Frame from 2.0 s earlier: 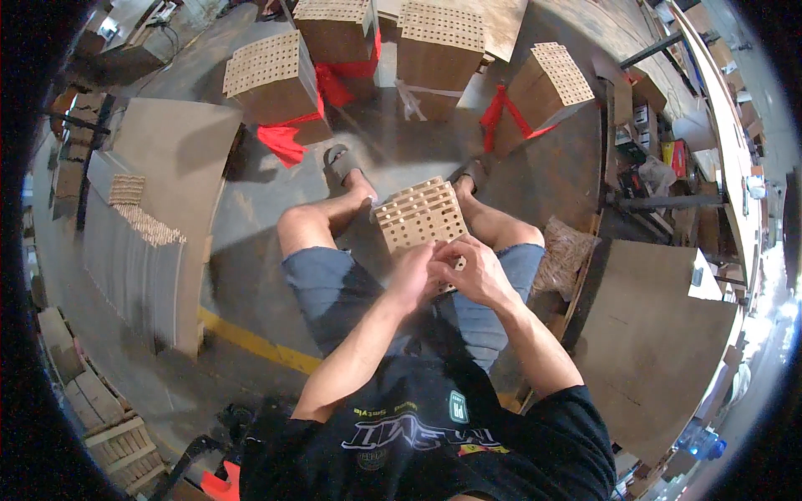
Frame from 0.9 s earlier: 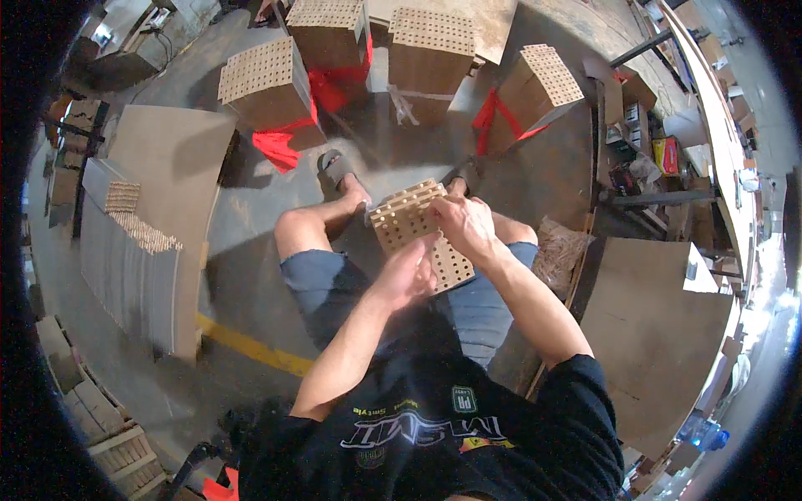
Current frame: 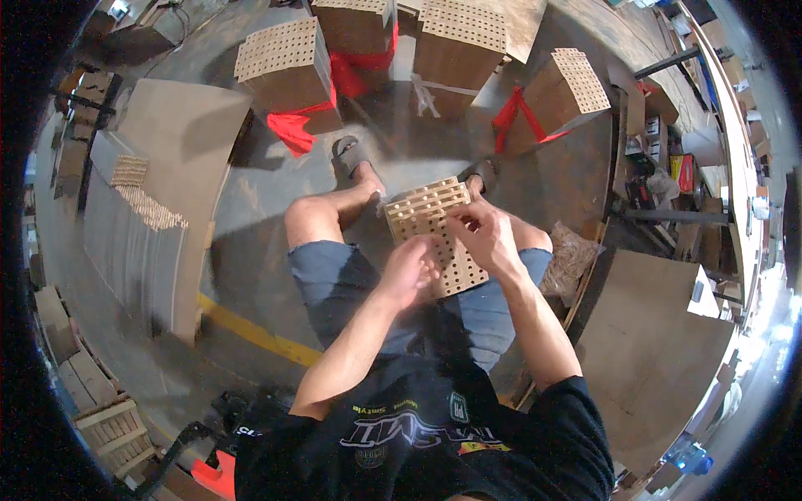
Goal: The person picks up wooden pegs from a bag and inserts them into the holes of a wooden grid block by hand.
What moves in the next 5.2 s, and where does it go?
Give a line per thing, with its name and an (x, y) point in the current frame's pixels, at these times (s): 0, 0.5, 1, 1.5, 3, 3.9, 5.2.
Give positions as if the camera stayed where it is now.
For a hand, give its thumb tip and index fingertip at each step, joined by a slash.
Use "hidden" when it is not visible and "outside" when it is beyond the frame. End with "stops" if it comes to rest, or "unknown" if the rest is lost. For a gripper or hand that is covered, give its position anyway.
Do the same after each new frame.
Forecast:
handful of wooden pegs: (427, 263) (424, 266) (421, 268) (418, 271) hidden hidden (408, 273)
left hand: (424, 237)/(435, 238) (428, 245)/(444, 236) (427, 238)/(443, 237) (414, 246)/(432, 237) (410, 244)/(429, 244) (418, 247)/(439, 249) (407, 256)/(414, 248)
right hand: (453, 222)/(454, 215) (445, 223)/(446, 216) (444, 244)/(447, 241) (445, 222)/(445, 214) (435, 229)/(436, 220) (430, 269)/(425, 252) (407, 237)/(408, 232)

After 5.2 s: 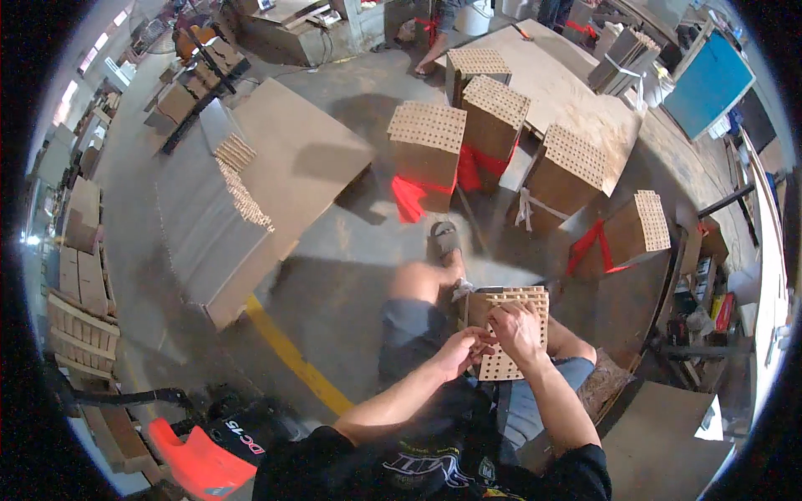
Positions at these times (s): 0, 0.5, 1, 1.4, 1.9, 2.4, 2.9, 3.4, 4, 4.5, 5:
handful of wooden pegs: (476, 349) (480, 347) (505, 345) hidden hidden hidden hidden hidden hidden hidden hidden
left hand: (481, 336)/(488, 331) (483, 332)/(491, 326) (504, 334)/(513, 330) (500, 332)/(507, 332) (500, 334)/(506, 338) (510, 332)/(515, 337) (509, 343)/(517, 335) (510, 332)/(512, 331) (509, 335)/(514, 334) (498, 333)/(506, 335) (488, 316)/(511, 327)
right hand: (493, 318)/(495, 315) (495, 352)/(501, 338) (517, 345)/(523, 339) (546, 333)/(548, 333) (550, 322)/(554, 318) (534, 339)/(535, 329) (545, 326)/(546, 322) (541, 323)/(536, 319) (520, 344)/(520, 337) (532, 324)/(528, 318) (505, 355)/(503, 344)

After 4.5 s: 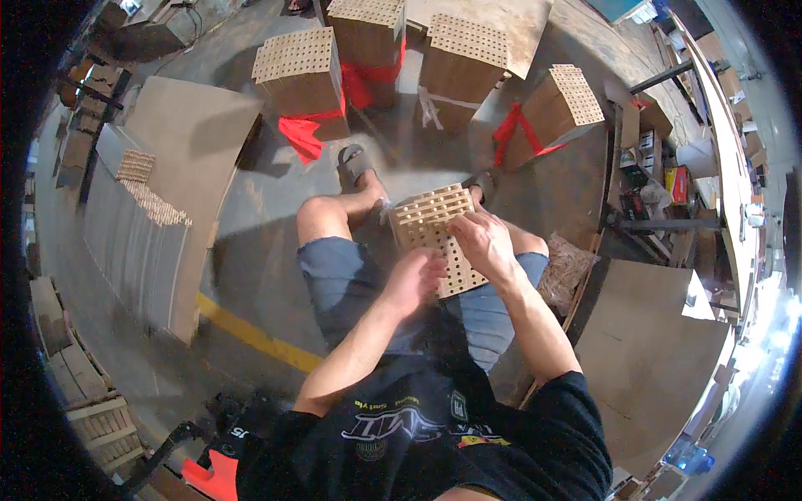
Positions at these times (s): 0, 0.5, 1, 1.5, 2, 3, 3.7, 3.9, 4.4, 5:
left hand: (427, 250)/(437, 249) (407, 235)/(438, 240) (400, 234)/(437, 241) (398, 236)/(434, 244) (399, 238)/(423, 244) (354, 215)/(355, 211) (331, 237)/(316, 213) (345, 234)/(323, 209) (329, 240)/(325, 214) (335, 246)/(325, 231)
right hand: (460, 231)/(453, 226) (439, 274)/(431, 262) (454, 244)/(453, 235) (446, 238)/(444, 234) (439, 236)/(437, 229) (502, 224)/(492, 212) (469, 280)/(476, 278) (460, 282)/(471, 279) (477, 284)/(473, 288) (491, 298)/(482, 302)

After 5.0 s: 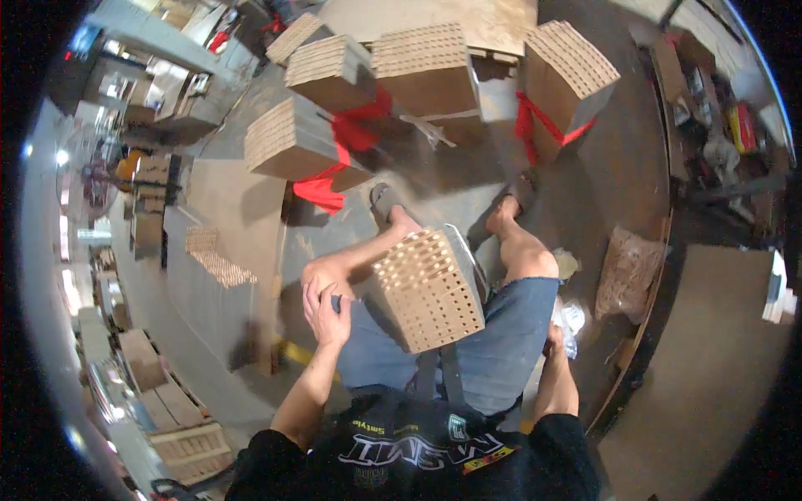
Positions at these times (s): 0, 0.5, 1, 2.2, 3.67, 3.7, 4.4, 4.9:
handful of wooden pegs: hidden (572, 343) (419, 321) (422, 334) hidden hidden (423, 338) (425, 336)
left hand: (346, 298)/(335, 285) (382, 327)/(391, 317) (415, 301)/(431, 298) (402, 307)/(429, 313) (397, 310)/(414, 304) (397, 309)/(413, 304) (417, 313)/(423, 316) (418, 313)/(420, 312)
right hand: (548, 316)/(540, 320) (581, 322)/(572, 314) (402, 318)/(401, 314) (421, 290)/(425, 283) (405, 297)/(401, 291) (405, 297)/(401, 291) (431, 326)/(437, 321) (467, 272)/(471, 267)

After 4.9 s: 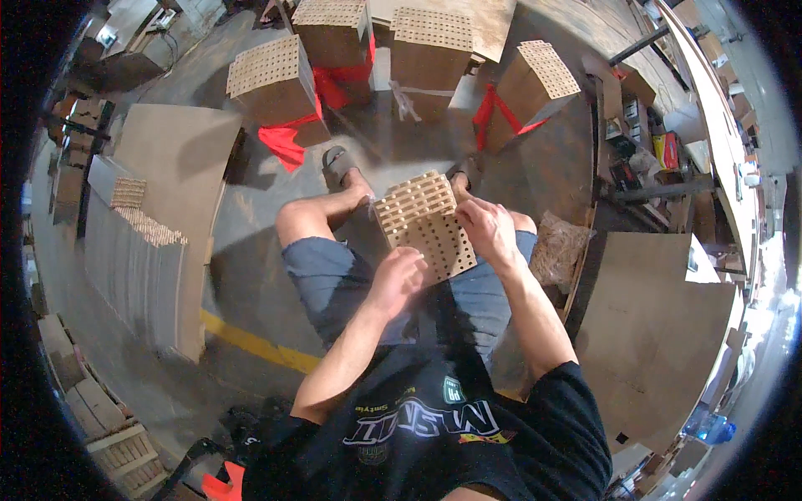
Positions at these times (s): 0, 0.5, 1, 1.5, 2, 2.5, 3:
handful of wooden pegs: (422, 274) (422, 272) (421, 270) (402, 267) (406, 285) (409, 270) (406, 277)
left hand: (415, 252)/(415, 252) (425, 245)/(430, 248) (416, 246)/(426, 247) (400, 237)/(413, 240) (412, 243)/(422, 263) (409, 247)/(424, 246) (412, 258)/(414, 258)
right hand: (461, 213)/(464, 209) (440, 253)/(443, 242) (454, 219)/(454, 215) (434, 218)/(436, 218) (421, 268)/(416, 255) (459, 236)/(460, 230) (442, 227)/(442, 222)

